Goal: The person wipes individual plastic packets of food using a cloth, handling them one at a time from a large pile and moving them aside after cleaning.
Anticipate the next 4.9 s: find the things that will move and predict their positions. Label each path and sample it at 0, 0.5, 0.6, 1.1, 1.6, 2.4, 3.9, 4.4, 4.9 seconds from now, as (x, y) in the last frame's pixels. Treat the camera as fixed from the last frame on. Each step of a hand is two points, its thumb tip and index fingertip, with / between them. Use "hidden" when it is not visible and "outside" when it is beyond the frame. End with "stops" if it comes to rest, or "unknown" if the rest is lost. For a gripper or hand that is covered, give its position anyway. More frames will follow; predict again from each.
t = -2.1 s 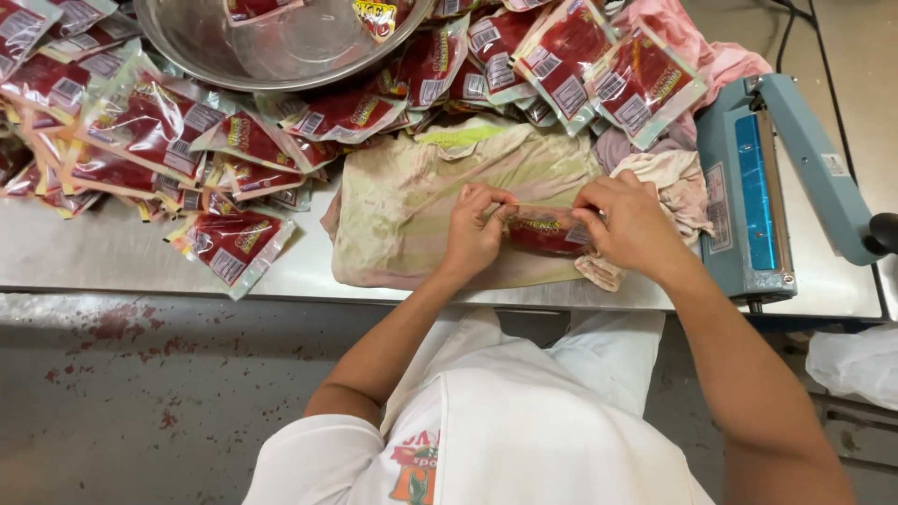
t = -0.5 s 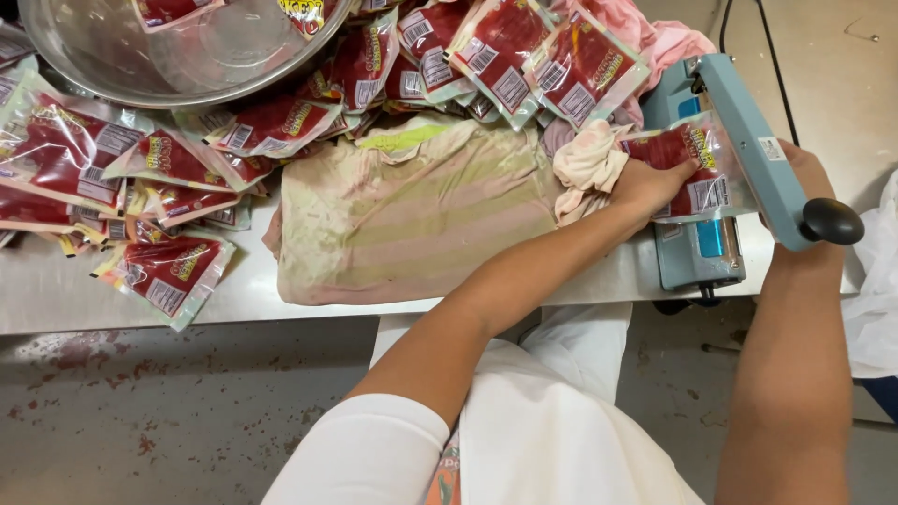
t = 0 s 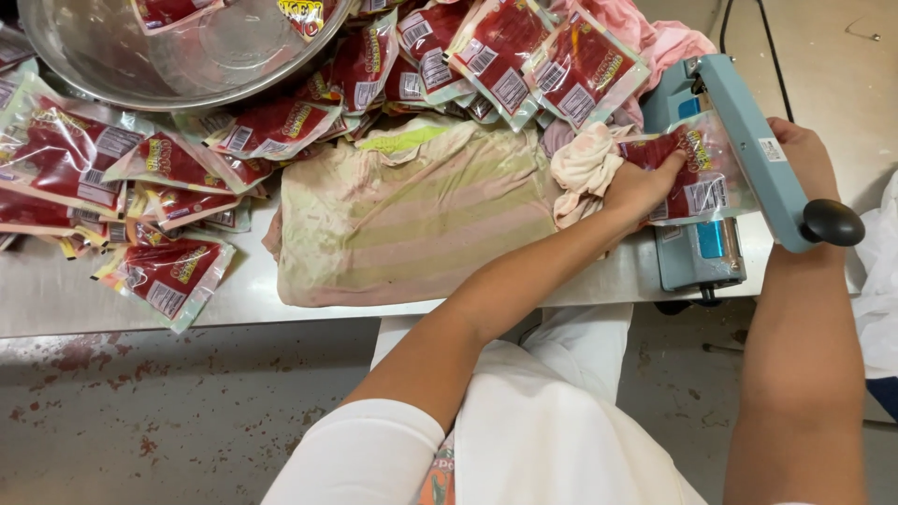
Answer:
red food packet: (688, 171) (684, 168) (685, 163) (671, 167) (671, 171) (671, 170) (629, 192) (484, 210) (477, 225)
stained cream wiping cloth: (585, 171) (585, 171) (585, 171) (585, 171) (585, 171) (585, 171) (585, 171) (573, 188) (518, 182)
blue-grey heat sealer lever with black knob: (758, 149) (758, 149) (755, 142) (735, 152) (734, 155) (734, 156) hidden (718, 137) (718, 137)
left hand: (684, 152)/(663, 178) (665, 152)/(661, 162) (664, 151)/(661, 161) (658, 154)/(652, 158) (659, 168)/(649, 165) (653, 163)/(651, 161) (610, 192)/(613, 168) (440, 224)/(427, 229) (433, 231)/(431, 234)
right hand: (750, 143)/(734, 140) (858, 139)/(856, 107) (800, 180)/(811, 145) (776, 234)/(774, 200) stops

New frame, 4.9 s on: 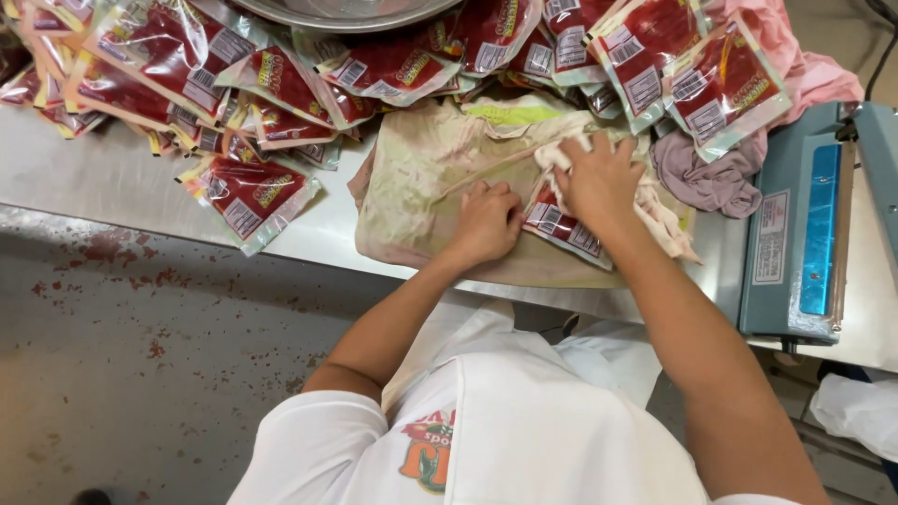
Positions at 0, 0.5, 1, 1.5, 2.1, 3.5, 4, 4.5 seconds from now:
red food packet: (568, 222) (585, 202) (585, 183) (557, 221) (578, 207) (576, 193) stops
stained cream wiping cloth: (624, 189) (635, 246) (624, 233) (617, 203) (677, 233) (699, 266) (677, 269) (680, 273)
left hand: (520, 218)/(517, 220) (519, 218)/(514, 221) (519, 223)/(515, 223) (516, 219)/(514, 220) (521, 213)/(514, 216) (579, 250)/(579, 241) (585, 237)/(573, 241) (588, 245)/(582, 236)
right hand: (558, 171)/(566, 151) (586, 252)/(608, 234) (533, 237)/(532, 203) (554, 188)/(562, 146) (626, 231)/(625, 195) (644, 267)/(646, 236) (617, 258)/(606, 233) (625, 266)/(610, 246)

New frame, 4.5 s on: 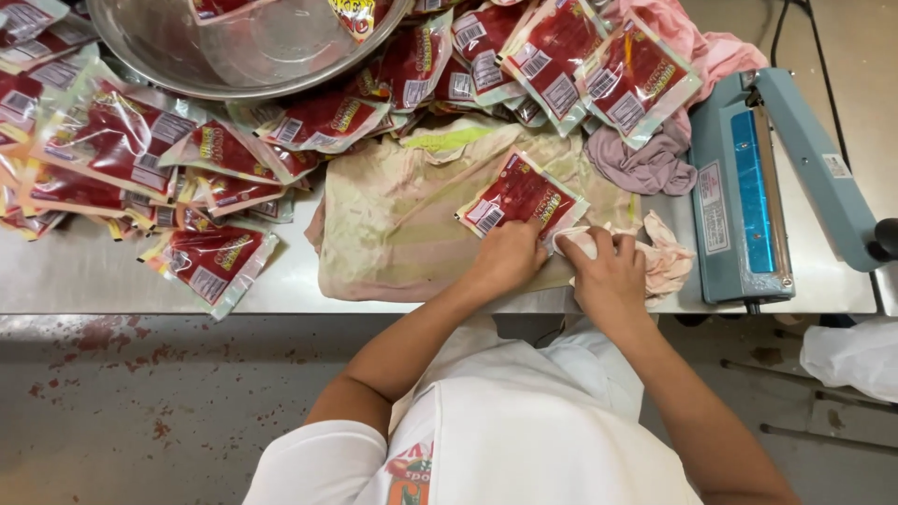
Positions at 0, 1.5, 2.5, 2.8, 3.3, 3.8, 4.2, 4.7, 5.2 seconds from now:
red food packet: (522, 201) (520, 206) (513, 208) (485, 215) hidden hidden hidden hidden hidden
red food packet: hidden hidden hidden hidden hidden (332, 35) (322, 31) (502, 203) (549, 222)
stained cream wiping cloth: (638, 255) (622, 250) (578, 209) (617, 260) (622, 273) (616, 273) (617, 271) (666, 237) (666, 237)
left hand: (539, 246)/(534, 239) (529, 269)/(531, 268) (460, 213)/(456, 216) (452, 206)/(450, 212) (113, 121)/(99, 99) (300, 26)/(310, 25) (312, 14)/(325, 9) (504, 184)/(519, 181) (535, 234)/(543, 201)
right hand: (579, 259)/(561, 243) (568, 248)/(558, 234) (549, 171)/(539, 149) (645, 239)/(632, 216) (657, 244)/(646, 221) (652, 247)/(641, 221) (652, 243)/(645, 218) (547, 208)/(549, 183) (582, 216)/(583, 219)

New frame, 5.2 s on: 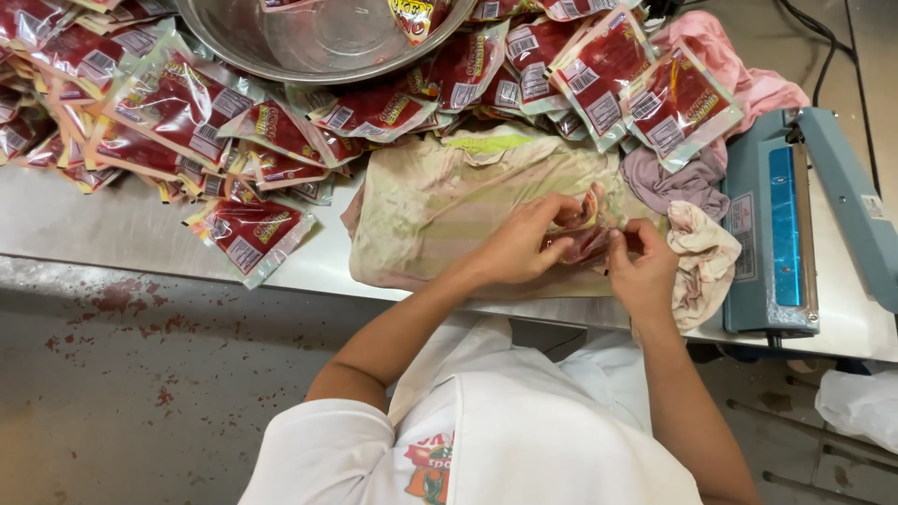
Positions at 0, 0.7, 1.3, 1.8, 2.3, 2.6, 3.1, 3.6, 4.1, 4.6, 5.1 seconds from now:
red food packet: (584, 231) (596, 228) (595, 229) (586, 229) (595, 254) (558, 230) (583, 234) (587, 235) (591, 236) (609, 231) (757, 311)
stained cream wiping cloth: (700, 261) (700, 261) (681, 272) (685, 264) (553, 224) (579, 244) (654, 217) (568, 232) (683, 233) (668, 184) (668, 184)
left hand: (570, 241)/(582, 210) (547, 203)/(552, 204) (550, 204)/(550, 199) (554, 200)/(553, 201) (554, 218)/(554, 205) (554, 211)/(553, 210) (559, 210)/(557, 207) (546, 215)/(550, 213) (552, 215)/(551, 213) (576, 211)/(546, 156) (723, 312)/(721, 287)
right hand: (617, 230)/(617, 234) (644, 243)/(651, 245) (712, 231)/(724, 196) (711, 248)/(731, 212) (545, 248)/(542, 184) (596, 244)/(593, 212) (649, 250)/(657, 169) (581, 232)/(576, 211) (707, 234)/(709, 206) (635, 219)/(643, 218) (833, 319)/(827, 333)

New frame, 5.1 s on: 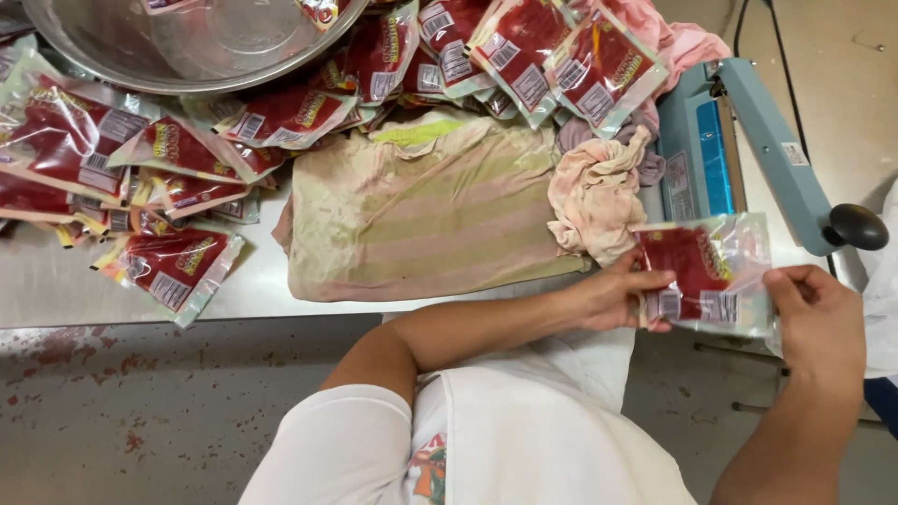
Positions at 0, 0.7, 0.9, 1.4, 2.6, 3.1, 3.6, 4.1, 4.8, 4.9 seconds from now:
red food packet: (703, 274) (697, 163) (691, 168) (685, 168) (684, 170) (689, 167) (700, 162) (655, 153) (506, 225) (487, 222)
stained cream wiping cloth: (599, 194) (599, 194) (599, 194) (599, 194) (599, 194) (599, 194) (599, 194) (599, 194) (594, 180) (526, 206)
blue-grey heat sealer lever with black knob: (776, 153) (776, 153) (766, 148) (756, 149) (753, 159) (752, 159) (750, 158) (776, 139) (737, 99) (737, 99)
left hand: (670, 281)/(667, 254) (681, 184)/(668, 160) (681, 183)/(669, 161) (678, 181)/(666, 163) (679, 172)/(674, 172) (681, 173)/(676, 159) (706, 174)/(698, 148) (626, 174)/(628, 121) (457, 242)/(442, 243) (451, 241)/(442, 244)

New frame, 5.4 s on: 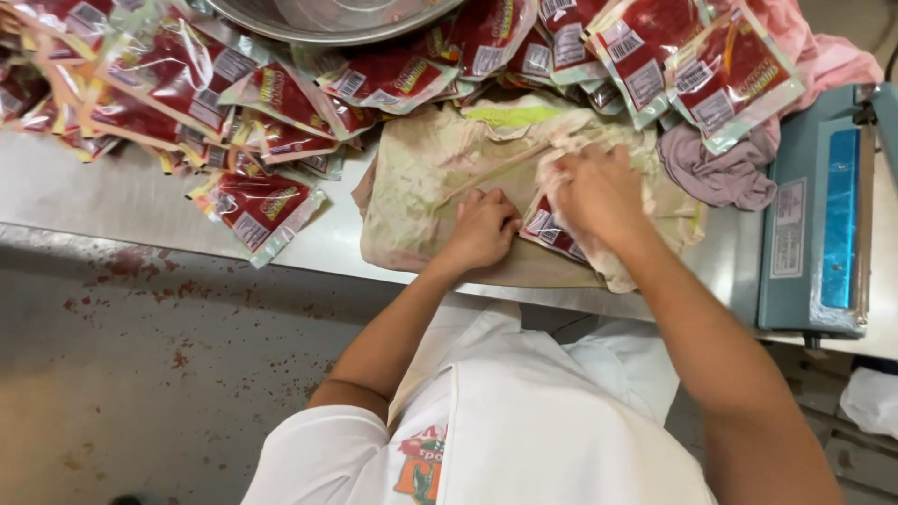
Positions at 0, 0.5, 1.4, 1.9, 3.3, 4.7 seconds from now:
red food packet: (558, 224) (585, 221) (577, 217) (577, 222) (578, 203) (584, 221)
stained cream wiping cloth: (596, 203) (634, 241) (641, 193) (674, 244) (667, 244) (680, 244)
left hand: (517, 230)/(513, 233) (520, 232)/(515, 238) (517, 232)/(512, 233) (513, 215)/(510, 215) (586, 260)/(579, 257) (540, 228)/(531, 211)
right hand: (564, 199)/(557, 182) (623, 281)/(627, 249) (620, 178)/(603, 156) (658, 288)/(654, 257) (658, 253)/(680, 223) (687, 222)/(674, 202)

